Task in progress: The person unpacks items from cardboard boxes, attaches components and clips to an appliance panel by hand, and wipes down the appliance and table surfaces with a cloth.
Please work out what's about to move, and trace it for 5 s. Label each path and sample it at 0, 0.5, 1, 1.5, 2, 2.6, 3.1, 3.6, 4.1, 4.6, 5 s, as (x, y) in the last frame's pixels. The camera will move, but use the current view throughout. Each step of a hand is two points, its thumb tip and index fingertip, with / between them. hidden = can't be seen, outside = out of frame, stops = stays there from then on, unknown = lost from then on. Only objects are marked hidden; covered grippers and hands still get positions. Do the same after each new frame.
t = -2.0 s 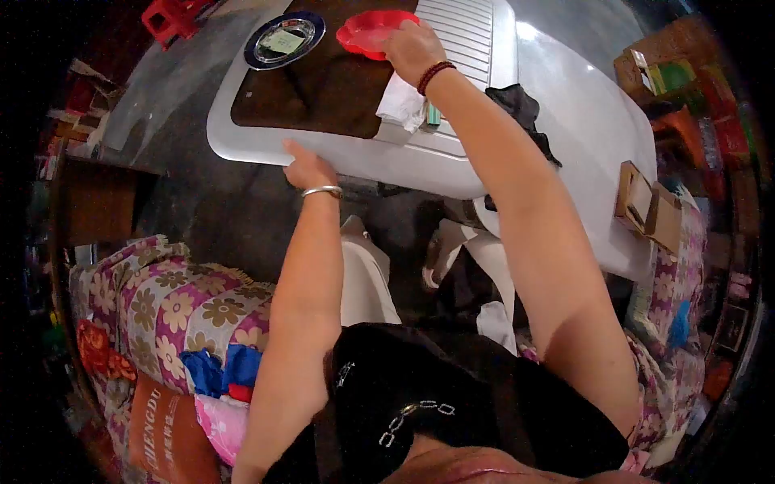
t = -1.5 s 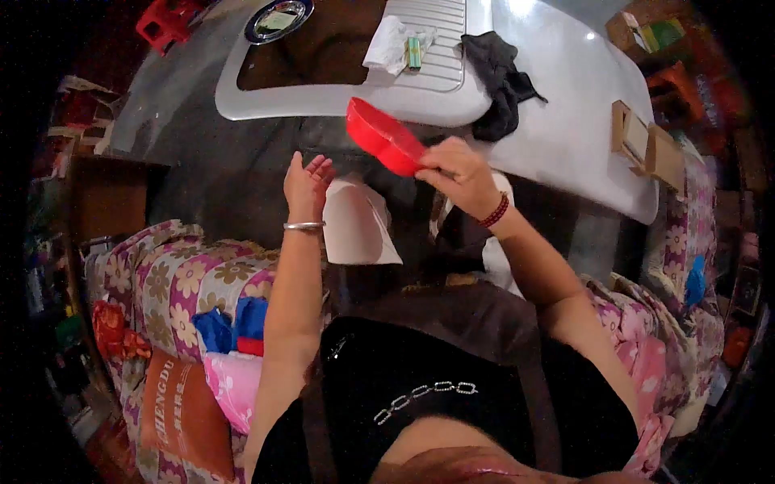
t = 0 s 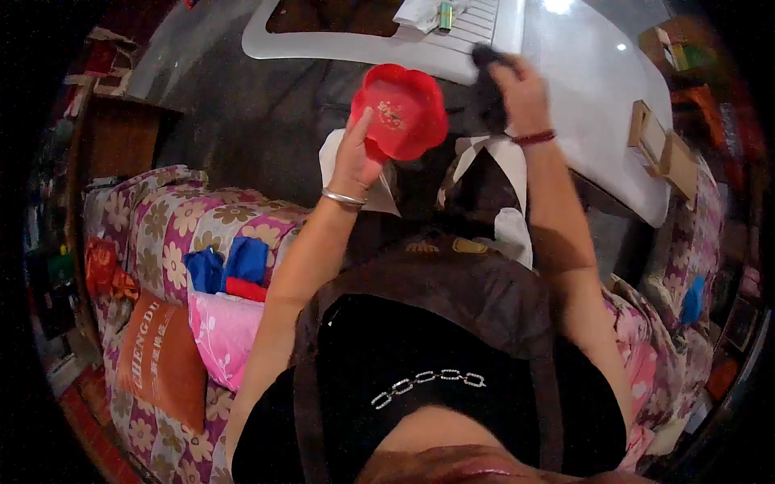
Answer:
red flower-shaped plastic bowl: (400, 111) (355, 67) (332, 107) (374, 187) (349, 120) (370, 118) (375, 149) (377, 110) (399, 172) (352, 107) (341, 114)
dark gray wiping cloth: (489, 85) (407, 99) (439, 43) (363, 150) (391, 118) (412, 87) (401, 106) (402, 135) (401, 123) (407, 167) (381, 96)
left hand: (366, 109)/(376, 96) (330, 127)/(347, 105) (277, 118)/(291, 95) (338, 159)/(339, 121) (316, 179)/(311, 139) (340, 177)/(314, 119) (350, 173)/(351, 146) (363, 173)/(331, 136) (373, 186)/(380, 144) (311, 135)/(308, 111) (326, 142)/(318, 115)
right hand: (492, 68)/(493, 59) (362, 153)/(346, 107) (429, 97)/(420, 65) (363, 146)/(324, 113) (395, 96)/(406, 62) (401, 83)/(404, 53) (395, 112)/(402, 78) (401, 103)/(401, 87) (401, 120)/(405, 87) (415, 134)/(417, 127) (377, 118)/(387, 77)

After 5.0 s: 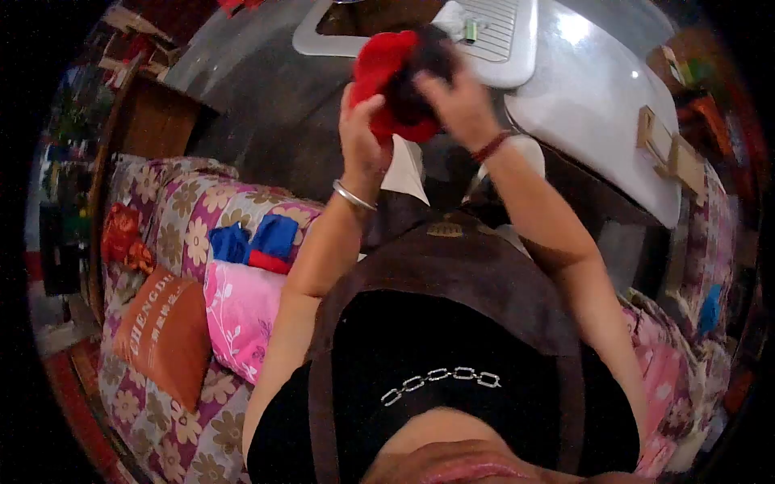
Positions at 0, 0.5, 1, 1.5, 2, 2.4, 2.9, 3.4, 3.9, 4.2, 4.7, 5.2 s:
red flower-shaped plastic bowl: (390, 85) (430, 95) (424, 49) outside outside stops
dark gray wiping cloth: (424, 73) (424, 160) (550, 106) (600, 106) (613, 103) (579, 124) (610, 130) (627, 83) (600, 86) (618, 75) (587, 79) (610, 232)
left hand: (380, 96)/(374, 78) (386, 80)/(392, 78) (391, 34)/(402, 35) outside outside outside (482, 70)/(478, 53) (481, 72)/(477, 54) (484, 72)/(480, 54) (483, 72)/(480, 52) (486, 69)/(483, 50) (500, 27)/(494, 21)
right hand: (422, 83)/(430, 55) (427, 148)/(407, 128) (540, 118)/(547, 101) (595, 113)/(609, 107) (609, 104)/(620, 103) (584, 141)/(589, 125) (592, 121)/(609, 116) (617, 72)/(635, 76) (600, 87)/(602, 75) (609, 68)/(621, 67) (581, 88)/(583, 73) (617, 219)/(620, 217)

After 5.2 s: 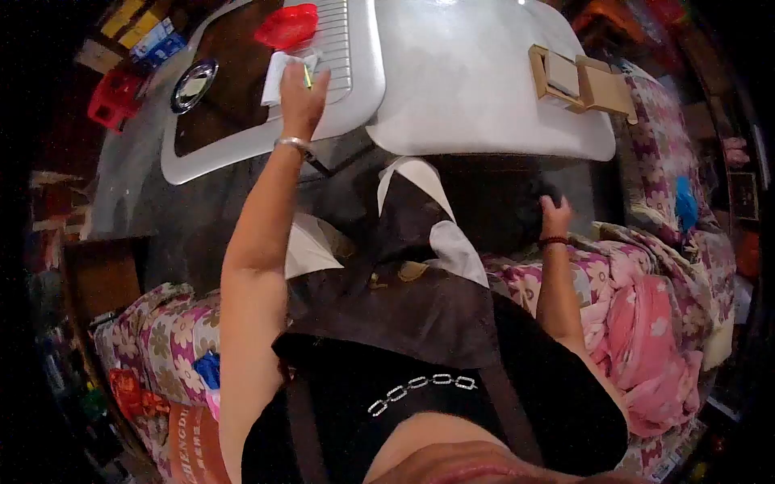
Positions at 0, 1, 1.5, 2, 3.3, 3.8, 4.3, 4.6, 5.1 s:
dark gray wiping cloth: (536, 211) (262, 295) (281, 294) (272, 291) (305, 222) (289, 164) (302, 153) (320, 163) (326, 173)
left hand: (317, 70)/(312, 63) (143, 183)/(151, 146) (146, 175)/(139, 155) (159, 174)/(157, 147) (287, 205)/(304, 194) (290, 163)/(273, 157) (314, 158)/(294, 146) (327, 173)/(310, 162) (322, 178)/(321, 176)
right hand: (539, 195)/(542, 188) (268, 290)/(220, 273) (269, 290)/(217, 256) (261, 295)/(210, 247) (285, 199)/(282, 180) (295, 128)/(283, 108) (290, 153)/(268, 129) (290, 156)/(279, 126) (305, 154)/(284, 125)

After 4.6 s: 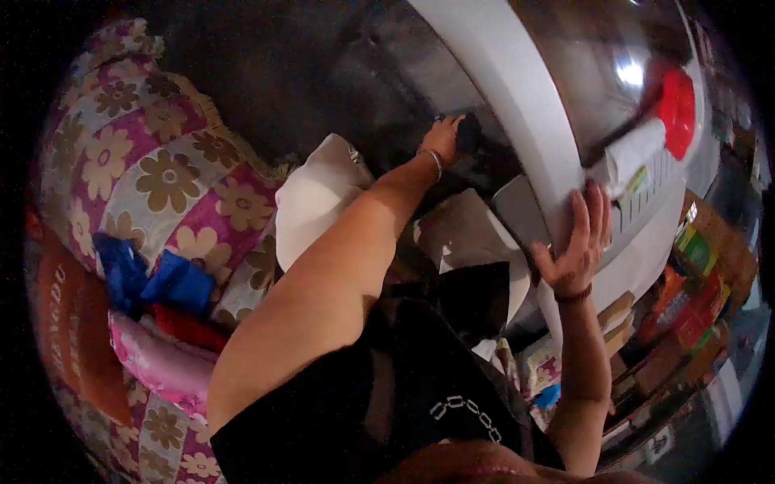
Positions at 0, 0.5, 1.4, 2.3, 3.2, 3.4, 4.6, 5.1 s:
dark gray wiping cloth: (467, 134) (441, 118) outside (379, 62) (387, 146) (352, 161) hidden hidden
left hand: (459, 152)/(461, 115) (431, 115)/(431, 109) outside (378, 67)/(380, 65) (390, 136)/(380, 129) (358, 144)/(343, 131) unknown
right hand: (534, 235)/(575, 192) (537, 245)/(577, 201) (542, 246)/(580, 216) (530, 237)/(570, 203) (538, 247)/(561, 213) (540, 250)/(566, 208) unknown

